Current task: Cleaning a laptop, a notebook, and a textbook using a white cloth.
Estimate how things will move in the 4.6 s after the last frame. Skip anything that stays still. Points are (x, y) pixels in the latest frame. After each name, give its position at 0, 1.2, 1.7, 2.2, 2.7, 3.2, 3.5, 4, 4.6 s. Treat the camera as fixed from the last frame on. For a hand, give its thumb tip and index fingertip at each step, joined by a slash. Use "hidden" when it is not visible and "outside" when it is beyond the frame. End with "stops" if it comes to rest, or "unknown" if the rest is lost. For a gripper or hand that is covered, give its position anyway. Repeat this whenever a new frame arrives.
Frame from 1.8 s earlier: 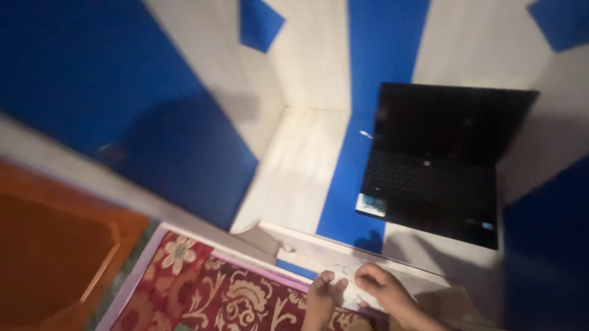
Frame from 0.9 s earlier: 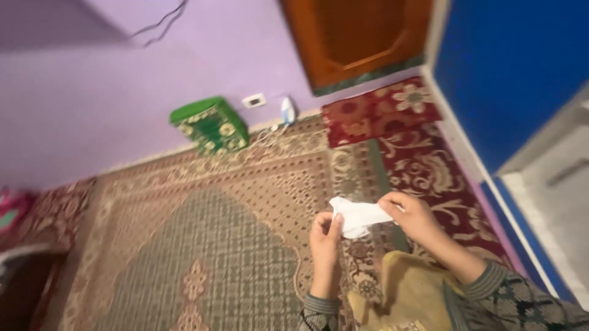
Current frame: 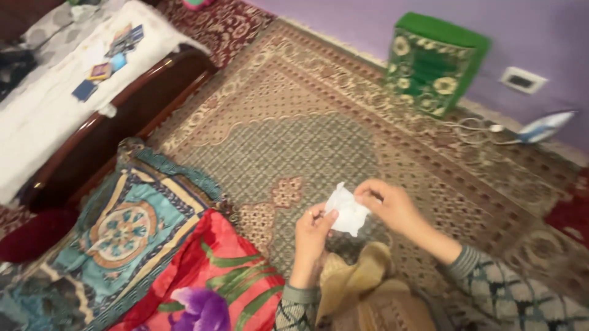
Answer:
white cloth: (346, 210) (233, 106) (187, 93) (162, 74) (174, 75) (189, 85) (198, 92) (183, 78) (129, 28)
dark blue spiral notebook: (85, 90) (85, 90) (85, 90) (85, 90) (85, 90) (141, 101) (147, 104) (124, 74) outside
left hand: (335, 214)/(334, 210) (226, 119)/(226, 114) (180, 110)/(180, 107) (161, 82)/(160, 78) (152, 116)/(151, 120) (175, 138)/(169, 145) (174, 139)/(169, 146) (161, 115)/(156, 117) (135, 39)/(137, 36)
right hand: (359, 202)/(358, 198) (232, 90)/(233, 93) (189, 77)/(187, 76) (161, 71)/(163, 76) (171, 69)/(175, 73) (186, 81)/(192, 85) (196, 87)/(203, 90) (181, 73)/(186, 77) (128, 37)/(125, 30)

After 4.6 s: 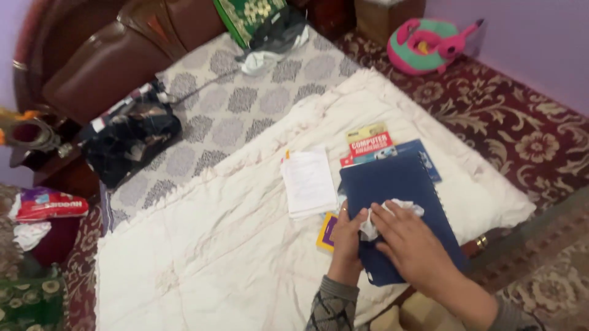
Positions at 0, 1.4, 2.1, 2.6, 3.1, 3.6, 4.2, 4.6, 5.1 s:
white cloth: (388, 216) (399, 192) (372, 204) (400, 184) (444, 199) (412, 190) (369, 178) (326, 229) (369, 243)
dark blue spiral notebook: (400, 213) (399, 251) (416, 247) (401, 251) (388, 235) (403, 213) (421, 249) (413, 234) (409, 237)
left hand: (366, 209)/(361, 193) (352, 222)/(344, 201) (358, 224)/(344, 203) (354, 224)/(344, 201) (335, 218)/(326, 196) (373, 214)/(330, 195) (334, 224)/(359, 199) (325, 229)/(352, 210) (337, 219)/(353, 208)
right hand: (382, 240)/(376, 216) (399, 234)/(397, 191) (382, 252)/(375, 216) (409, 229)/(402, 201) (446, 197)/(443, 184) (408, 198)/(420, 175) (384, 220)/(373, 182) (360, 263)/(341, 238) (412, 266)/(391, 251)

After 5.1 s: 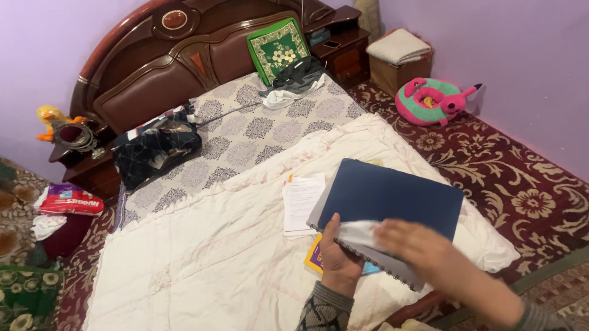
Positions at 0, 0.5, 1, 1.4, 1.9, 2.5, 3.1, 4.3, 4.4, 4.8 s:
white cloth: (359, 233) (353, 241) (365, 238) (420, 176) (412, 158) (422, 189) (375, 199) (448, 189) (448, 185) (395, 222)
dark blue spiral notebook: (388, 219) (388, 214) (376, 210) (379, 217) (382, 221) (380, 222) (391, 221) (384, 205) (390, 200) (392, 248)
left hand: (335, 215)/(351, 208) (335, 216)/(349, 216) (330, 211)/(341, 203) (341, 215)/(348, 203) (357, 223)/(352, 207) (355, 225)/(351, 202) (380, 235)/(381, 226) (339, 213)/(336, 211) (338, 214)/(309, 204) (385, 242)/(383, 221)
right hand: (395, 258)/(377, 240) (392, 267)/(369, 251) (410, 259)/(389, 237) (441, 186)/(433, 170) (435, 167)/(431, 152) (444, 209)/(437, 191) (401, 221)/(386, 210) (419, 206)/(422, 195) (423, 202)/(426, 193) (412, 234)/(392, 215)

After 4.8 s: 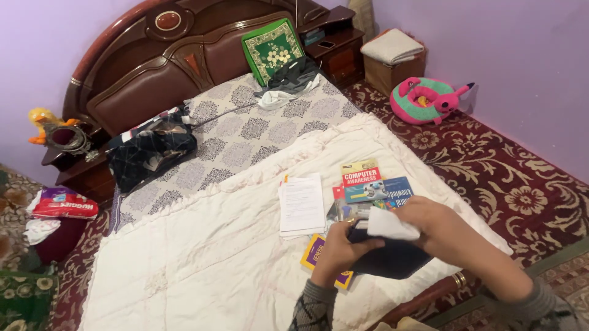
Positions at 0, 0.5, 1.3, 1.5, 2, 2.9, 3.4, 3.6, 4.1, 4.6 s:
white cloth: (391, 224) (374, 233) (453, 163) (369, 226) (446, 185) (395, 210) (400, 202) (396, 206) (447, 177) (373, 191)
dark blue spiral notebook: (388, 250) (395, 242) (387, 214) (390, 219) (384, 224) (387, 233) (397, 228) (389, 227) (386, 216) (412, 223)
left hand: (381, 245)/(380, 223) (378, 236)/(378, 222) (374, 233)/(370, 208) (374, 230)/(379, 209) (362, 227)/(357, 211) (372, 234)/(357, 215) (375, 231)/(364, 212) (368, 229)/(357, 212) (359, 217)/(348, 202) (355, 224)/(357, 201)
right hand: (408, 236)/(388, 217) (393, 227)/(374, 219) (473, 171)/(466, 168) (414, 220)/(391, 211) (460, 189)/(452, 179) (406, 223)/(397, 198) (425, 211)/(410, 181) (433, 220)/(407, 197) (438, 214)/(426, 193) (376, 243)/(359, 193)

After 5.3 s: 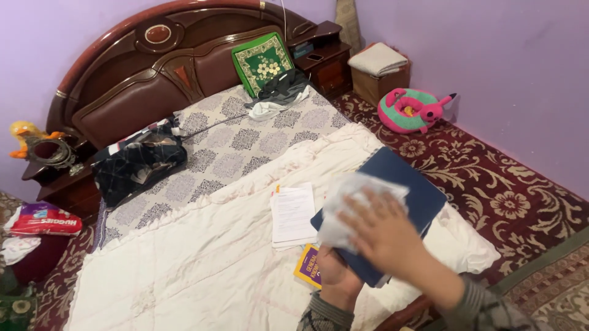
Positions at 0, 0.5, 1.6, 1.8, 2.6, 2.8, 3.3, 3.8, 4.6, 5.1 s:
white cloth: (357, 207) (351, 219) (333, 207) (338, 223) (354, 243) (368, 238) (358, 217) (352, 216) (404, 166) (353, 257)
dark blue spiral notebook: (382, 214) (376, 215) (378, 212) (372, 212) (372, 213) (372, 216) (375, 210) (369, 213) (375, 210) (366, 218)
left hand: (329, 226)/(347, 203) (324, 229)/(343, 211) (307, 229)/(332, 203) (297, 229)/(329, 206) (308, 224)/(342, 210) (305, 223)/(340, 204) (319, 224)/(347, 205) (313, 224)/(346, 206) (328, 218)/(347, 208) (314, 206)/(337, 196)
right hand: (350, 242)/(337, 215) (345, 257)/(337, 222) (332, 246)/(316, 217) (341, 257)/(325, 226) (355, 284)/(343, 243) (374, 278)/(363, 238) (351, 238)/(339, 209) (347, 231)/(342, 194) (410, 160)/(403, 168) (374, 260)/(357, 244)

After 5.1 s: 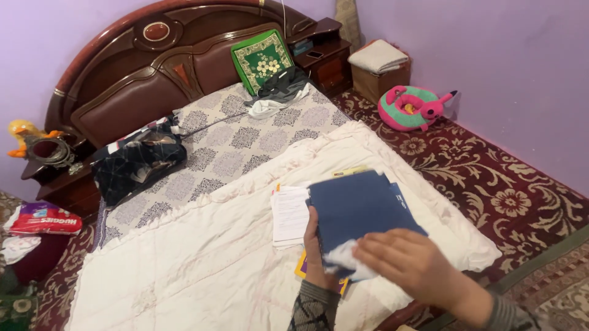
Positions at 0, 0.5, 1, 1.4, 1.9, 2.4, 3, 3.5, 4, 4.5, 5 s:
white cloth: (352, 258) (356, 217) (351, 191) (333, 205) (336, 191) (375, 199) (378, 201) (354, 210) (348, 195) (364, 209) (387, 216)
dark blue spiral notebook: (364, 219) (360, 219) (374, 230) (372, 223) (376, 229) (358, 219) (371, 234) (378, 233) (383, 237) (373, 229) (363, 227)
left hand: (312, 207)/(335, 196) (329, 217)/(350, 204) (328, 216)/(348, 202) (325, 216)/(340, 194) (327, 214)/(345, 195) (317, 214)/(338, 200) (301, 212)/(339, 193) (322, 209)/(352, 196) (324, 209)/(355, 194) (316, 211)/(348, 197) (311, 212)/(341, 198)
right hand: (373, 261)/(355, 245) (365, 213)/(371, 174) (357, 192)/(359, 160) (342, 213)/(330, 182) (339, 203)/(343, 165) (377, 220)/(382, 182) (385, 206)/(379, 177) (360, 225)/(356, 196) (348, 195)/(350, 167) (372, 220)/(372, 186) (397, 234)/(398, 201)

